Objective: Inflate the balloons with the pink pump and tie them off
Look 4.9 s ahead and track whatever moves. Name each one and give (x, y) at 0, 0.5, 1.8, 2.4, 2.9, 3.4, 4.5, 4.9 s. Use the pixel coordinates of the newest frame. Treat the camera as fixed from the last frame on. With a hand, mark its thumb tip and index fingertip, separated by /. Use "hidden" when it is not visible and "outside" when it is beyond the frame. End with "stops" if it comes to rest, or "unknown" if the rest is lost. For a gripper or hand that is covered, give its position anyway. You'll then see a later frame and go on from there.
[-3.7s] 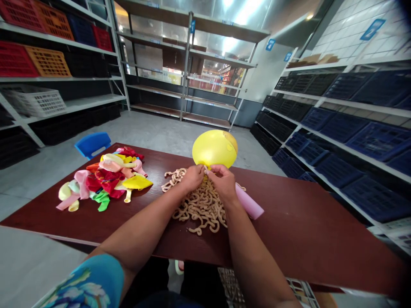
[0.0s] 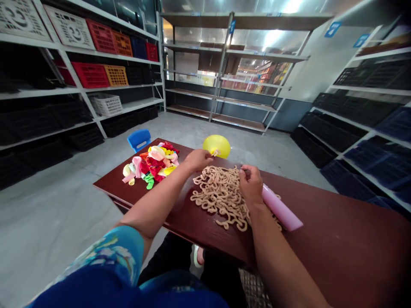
yellow printed balloon: (216, 146) hidden hidden hidden (227, 158) stops
yellow printed balloon: (168, 170) (177, 171) (262, 177) (192, 164) (201, 160) (199, 160) (195, 164) (195, 160)
pink hand pump: (277, 206) (277, 206) (277, 206) (266, 195) (238, 175) (241, 179) (235, 179) (234, 177)
left hand: (212, 160)/(211, 160) (177, 171)/(175, 171) (263, 203)/(268, 202) (205, 146)/(210, 144) (201, 151)/(203, 148) (199, 151)/(200, 148) (208, 151)/(210, 153) (207, 150)/(211, 150)
right hand: (243, 171)/(242, 167) (244, 169)/(242, 166) (261, 182)/(260, 174) (266, 208)/(270, 200) (244, 186)/(245, 172) (248, 189)/(247, 174) (241, 189)/(242, 175) (239, 186)/(241, 171)

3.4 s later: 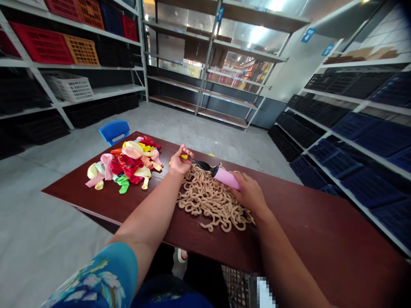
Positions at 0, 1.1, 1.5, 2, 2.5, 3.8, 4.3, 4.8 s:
yellow printed balloon: (183, 157) (178, 162) (179, 158) (179, 152) (165, 140) (167, 131) (159, 130) (155, 123)
left hand: (183, 148)/(184, 145) (192, 148)/(195, 150) (192, 147)/(196, 147) (197, 145)/(193, 143) (191, 143)/(186, 145) (195, 142)/(190, 147) (190, 141)/(185, 146) (190, 140)/(183, 143)
right hand: (232, 187)/(232, 173) (225, 188)/(227, 174) (223, 186)/(226, 169) (235, 180)/(239, 175) (237, 183)/(240, 177) (231, 181)/(236, 177) (239, 181)/(242, 176) (238, 180)/(242, 174)

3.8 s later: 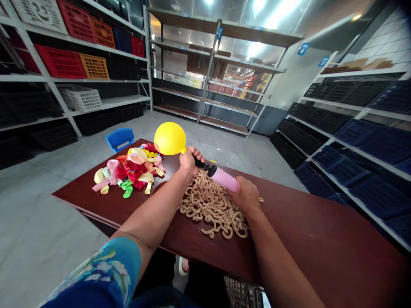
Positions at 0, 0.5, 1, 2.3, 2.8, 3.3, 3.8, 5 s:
yellow printed balloon: (170, 139) (162, 137) (159, 132) (167, 135) (163, 128) (168, 132) (153, 126) (163, 132)
pink hand pump: (224, 179) (232, 180) (231, 178) (234, 180) (239, 179) (230, 179) (242, 180) (231, 180)
left hand: (196, 149)/(191, 153) (192, 148)/(186, 152) (191, 147)/(185, 150) (201, 151)/(194, 154) (198, 147)/(191, 150) (204, 153)/(196, 155) (191, 146)/(185, 148) (199, 152)/(192, 154)
right hand: (232, 187)/(236, 183) (240, 187)/(243, 182) (239, 186)/(242, 180) (241, 186)/(244, 182) (247, 183)/(248, 179) (238, 184)/(241, 181) (250, 185)/(250, 181) (240, 186)/(242, 182)

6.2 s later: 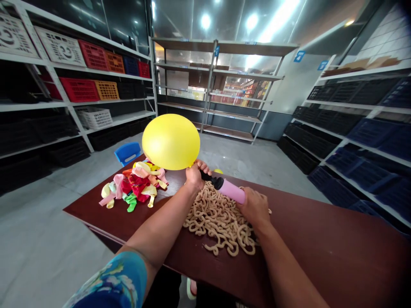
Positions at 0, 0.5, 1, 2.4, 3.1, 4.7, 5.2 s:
yellow printed balloon: (171, 142) (163, 148) (158, 140) (174, 144) (170, 148) (231, 153) (264, 167)
pink hand pump: (232, 191) (238, 193) (239, 191) (236, 192) (237, 195) (284, 235) (284, 235)
left hand: (203, 164)/(197, 166) (197, 163)/(191, 165) (195, 160)/(190, 162) (208, 168)/(202, 169) (201, 167)/(196, 168) (227, 187)/(225, 188) unknown
right hand: (241, 199)/(243, 193) (250, 200)/(251, 196) (249, 199)/(250, 194) (244, 200)/(245, 193) (248, 202)/(249, 196) (232, 197)/(231, 189) unknown

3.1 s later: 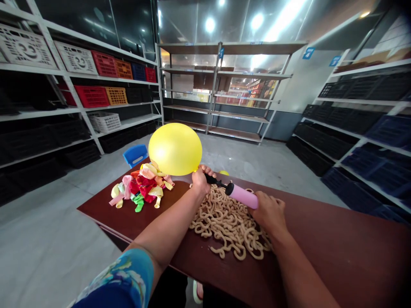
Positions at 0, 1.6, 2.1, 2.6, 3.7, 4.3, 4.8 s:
yellow printed balloon: (175, 150) (236, 154) (271, 169) (334, 194) (226, 156) (242, 168) (242, 167)
pink hand pump: (243, 197) (293, 239) stops
short beige cord: hidden hidden hidden hidden hidden (232, 195) (241, 190)
left hand: (207, 168)/(201, 170) (233, 189)/(231, 190) unknown
right hand: (255, 205)/(256, 199) (238, 199)/(237, 192) unknown

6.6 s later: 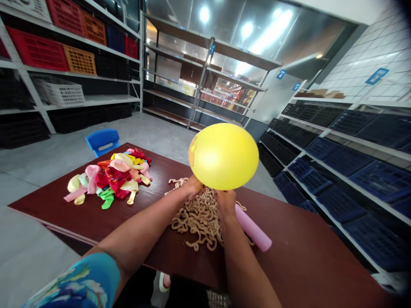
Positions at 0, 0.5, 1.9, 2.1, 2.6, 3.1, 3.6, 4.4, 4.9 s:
yellow printed balloon: (224, 157) (215, 163) (216, 154) (223, 157) (214, 162) (218, 158) (223, 154) (201, 159) hidden
short beige cord: (211, 180) (206, 180) (213, 183) (212, 184) (213, 185) (222, 191) (218, 187) (200, 171) hidden
right hand: (213, 183)/(214, 188) (209, 186)/(206, 184) (219, 182)/(216, 181) (215, 184)/(214, 179) (217, 183)/(215, 184) (228, 184)/(226, 184) (225, 183)/(223, 183) (212, 186)/(210, 183) (211, 186)/(209, 184)

